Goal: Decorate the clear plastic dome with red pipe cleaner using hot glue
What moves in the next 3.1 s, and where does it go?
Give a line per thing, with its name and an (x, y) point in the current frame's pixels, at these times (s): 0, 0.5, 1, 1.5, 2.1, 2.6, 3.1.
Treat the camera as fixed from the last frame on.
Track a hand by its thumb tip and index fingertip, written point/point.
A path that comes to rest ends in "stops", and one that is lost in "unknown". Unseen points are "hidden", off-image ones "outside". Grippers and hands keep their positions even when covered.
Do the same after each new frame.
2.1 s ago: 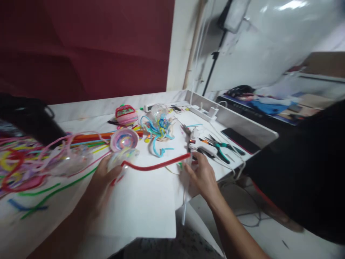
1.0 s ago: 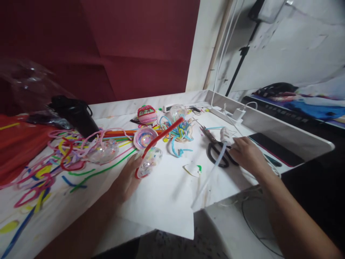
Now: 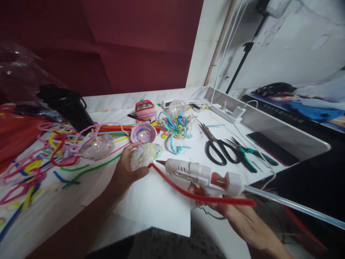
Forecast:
red pipe cleaner: (183, 192) (185, 198) (185, 199) (184, 209) (184, 198) (183, 210) (185, 203)
white hot glue gun: (205, 178) (203, 180) (201, 184) (199, 186) (201, 183) (200, 186) (198, 190)
right hand: (208, 198)/(194, 199) (207, 199)/(194, 203) (205, 203)/(192, 202) stops

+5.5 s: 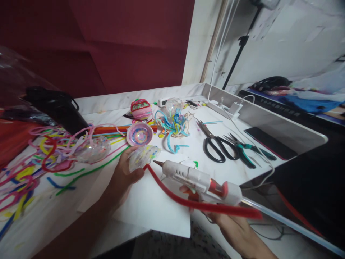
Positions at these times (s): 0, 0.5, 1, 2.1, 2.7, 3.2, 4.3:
clear plastic dome: (142, 158) (142, 157) (142, 157) (147, 162) stops
red pipe cleaner: (178, 200) (169, 198) (162, 196) (187, 195) (185, 173) stops
white hot glue gun: (203, 184) (243, 155) (218, 142) stops
right hand: (200, 203)/(193, 209) (234, 166)/(222, 169) (224, 152)/(220, 142) (164, 178)/(161, 179) (164, 170)/(163, 172) stops

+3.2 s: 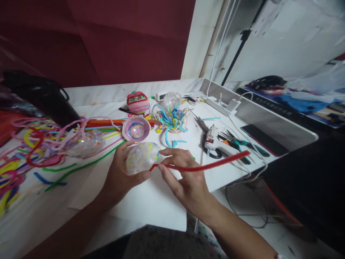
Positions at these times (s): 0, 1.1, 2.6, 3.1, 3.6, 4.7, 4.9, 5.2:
clear plastic dome: (143, 158) (143, 159) (140, 160) (142, 163) (152, 170) (172, 148) (177, 143) (177, 139)
red pipe cleaner: (183, 169) (182, 168) (178, 162) (172, 164) (180, 176) (197, 165) (202, 162) (203, 161)
left hand: (151, 171)/(135, 143) (151, 171)/(135, 145) (150, 169)/(134, 144) (149, 171)/(134, 145) (157, 179)/(143, 147) (174, 159)/(151, 129) unknown
right hand: (161, 166)/(160, 167) (160, 166)/(160, 165) (158, 164)/(159, 166) (159, 167)/(160, 158) (170, 180)/(165, 164) (183, 161)/(190, 142) (184, 155)/(195, 138) (184, 152)/(197, 137)

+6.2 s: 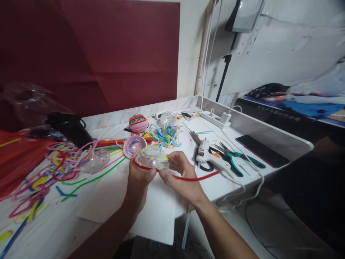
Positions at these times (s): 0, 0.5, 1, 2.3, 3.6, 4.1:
red pipe cleaner: (175, 177) (177, 175) (174, 175) (166, 163) (161, 157) (160, 160)
left hand: (156, 167)/(142, 148) (157, 167)/(144, 149) (155, 167)/(143, 152) (153, 167)/(139, 153) (158, 173)/(145, 155) (158, 174)/(146, 156)
right hand: (159, 173)/(168, 159) (161, 170)/(166, 161) (160, 171)/(165, 163) (160, 165)/(159, 165) (162, 166)/(163, 166) (162, 169)/(164, 167)

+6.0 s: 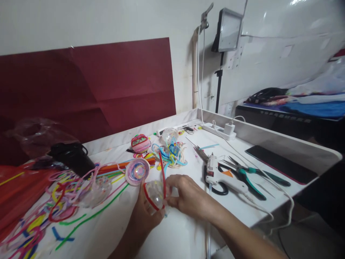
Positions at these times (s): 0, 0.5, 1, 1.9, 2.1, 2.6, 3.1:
right hand: (167, 203)/(168, 200) (166, 202)/(168, 199) (166, 201)/(168, 199) (166, 201)/(165, 203) (165, 202)/(165, 203) (167, 203)/(166, 206) (164, 202)/(163, 206)

